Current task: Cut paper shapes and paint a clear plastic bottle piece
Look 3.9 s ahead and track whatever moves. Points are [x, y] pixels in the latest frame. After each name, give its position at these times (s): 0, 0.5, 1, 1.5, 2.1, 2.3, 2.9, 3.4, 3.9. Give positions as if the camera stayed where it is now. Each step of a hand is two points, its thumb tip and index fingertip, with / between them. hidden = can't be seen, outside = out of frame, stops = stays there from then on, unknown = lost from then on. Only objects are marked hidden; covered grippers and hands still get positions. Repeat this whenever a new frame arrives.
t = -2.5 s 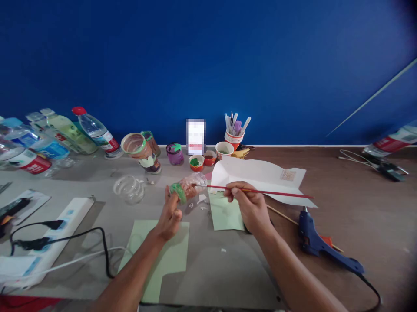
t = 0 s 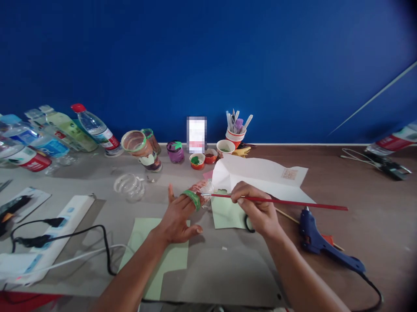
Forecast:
long red paintbrush: [272, 201] [284, 199] [282, 200] [277, 202] [278, 199] [284, 197] [285, 196] [285, 199] [274, 206]
left hand: [204, 230]/[208, 198] [205, 232]/[210, 199] [207, 233]/[212, 203] [209, 237]/[214, 206] [209, 239]/[213, 207] [207, 235]/[212, 202] [204, 231]/[209, 198] [196, 223]/[206, 198] [183, 212]/[196, 190]
right hand: [240, 197]/[235, 203] [247, 196]/[241, 201] [244, 199]/[239, 206] [242, 199]/[236, 205] [243, 197]/[238, 203] [246, 194]/[241, 200] [248, 194]/[243, 199] [245, 197]/[240, 204] [240, 198]/[233, 202]

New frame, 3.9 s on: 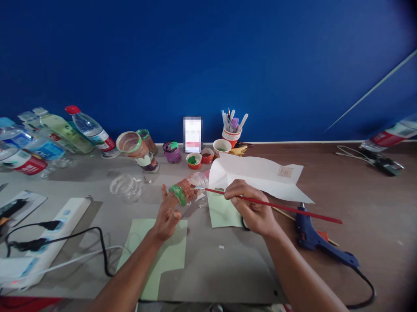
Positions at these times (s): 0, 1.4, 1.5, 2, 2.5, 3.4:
long red paintbrush: [267, 204] [283, 200] [277, 201] [289, 196] [281, 201] [274, 207]
left hand: [179, 212]/[193, 190] [198, 231]/[205, 198] [199, 231]/[205, 198] [198, 229]/[204, 199] [195, 227]/[202, 199] [175, 208]/[188, 188]
right hand: [234, 197]/[227, 201] [243, 194]/[236, 201] [242, 196]/[235, 202] [247, 191]/[242, 197] [243, 194]/[238, 201] [239, 199]/[233, 205]

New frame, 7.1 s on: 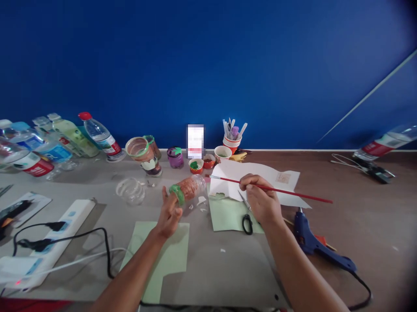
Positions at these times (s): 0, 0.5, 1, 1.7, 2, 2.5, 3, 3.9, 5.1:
clear plastic bottle piece with green rim: [188, 189] [193, 194] [192, 194] [185, 186] [182, 184] [184, 183] [183, 182] [182, 182] [187, 183]
long red paintbrush: [268, 189] [269, 190] [269, 192] [263, 201] [263, 204] [248, 209] [243, 212] [243, 213] [258, 205]
left hand: [181, 208]/[190, 192] [198, 226]/[201, 202] [198, 228]/[201, 203] [172, 208]/[183, 191] [162, 197]/[182, 183] [164, 195]/[184, 184] [161, 190]/[181, 182] [151, 184]/[175, 176] [170, 196]/[180, 184]
right hand: [247, 186]/[244, 186] [246, 189]/[242, 189] [243, 191]/[240, 192] [235, 196]/[231, 200] [234, 196]/[228, 200] [225, 202]/[216, 200] [224, 202]/[213, 201] [220, 203]/[211, 202] [232, 196]/[225, 199]

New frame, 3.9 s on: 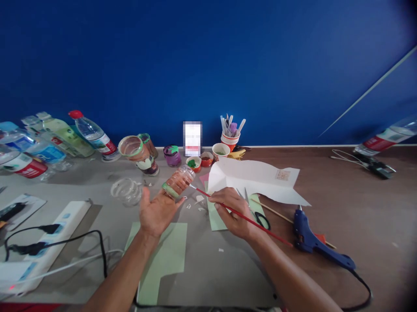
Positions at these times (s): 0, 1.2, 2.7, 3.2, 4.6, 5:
clear plastic bottle piece with green rim: [179, 182] [183, 183] [187, 187] stops
long red paintbrush: [240, 214] [257, 205] [260, 210] [261, 209] [264, 200] [260, 203]
left hand: [147, 185]/[172, 176] [166, 197]/[177, 184] [185, 214]/[191, 192] [190, 216]/[193, 191] stops
right hand: [218, 203]/[208, 203] [230, 196]/[222, 199] [229, 198]/[221, 201] [232, 198]/[224, 202] [239, 193]/[232, 196] [235, 195]/[227, 199]

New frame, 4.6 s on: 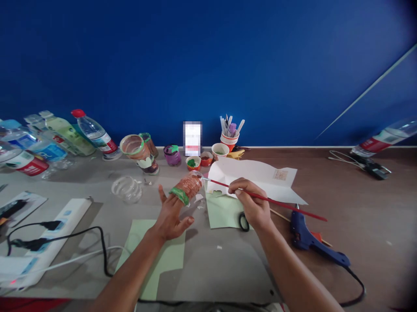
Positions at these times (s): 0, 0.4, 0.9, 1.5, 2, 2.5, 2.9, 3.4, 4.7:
long red paintbrush: [261, 198] [257, 200] [257, 199] [266, 199] [260, 200] [262, 200] [258, 201] [255, 205] [249, 205]
left hand: [192, 215]/[194, 193] [191, 215]/[193, 191] [194, 219]/[196, 194] [192, 216]/[196, 196] [177, 205]/[189, 189] [162, 190]/[181, 180] [153, 184]/[180, 177] [151, 184]/[180, 176] [150, 183]/[179, 176]
right hand: [236, 191]/[230, 194] [233, 193]/[226, 197] [233, 191]/[225, 193] [238, 192]/[231, 195] [236, 191]/[228, 194] [235, 192]/[228, 196] [233, 191]/[226, 195] [231, 193]/[223, 196] [226, 195]/[218, 197]

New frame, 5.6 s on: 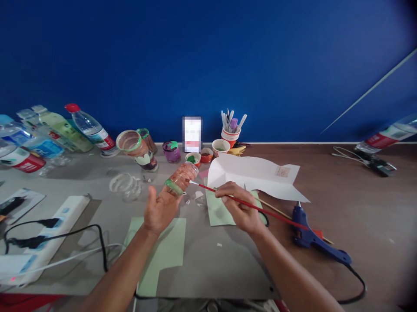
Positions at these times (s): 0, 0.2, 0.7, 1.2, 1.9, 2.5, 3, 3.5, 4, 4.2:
long red paintbrush: [248, 205] [239, 210] [243, 205] [246, 205] [261, 199] [262, 198] [256, 198] [259, 197] [263, 197] [264, 197]
left hand: [150, 181]/[178, 173] [153, 182]/[179, 173] [159, 186]/[186, 177] [150, 183]/[179, 174] [143, 181]/[176, 172] [143, 181]/[177, 173] [145, 180]/[179, 173] [145, 180]/[178, 173] [154, 183]/[183, 174] [162, 190]/[184, 177]
right hand: [222, 197]/[213, 199] [219, 201]/[209, 202] [220, 198]/[212, 200] [221, 199]/[213, 203] [233, 190]/[226, 193] [236, 189]/[229, 192] [232, 188]/[224, 190] [233, 187]/[226, 187] [235, 186]/[228, 186] [235, 185]/[228, 184]

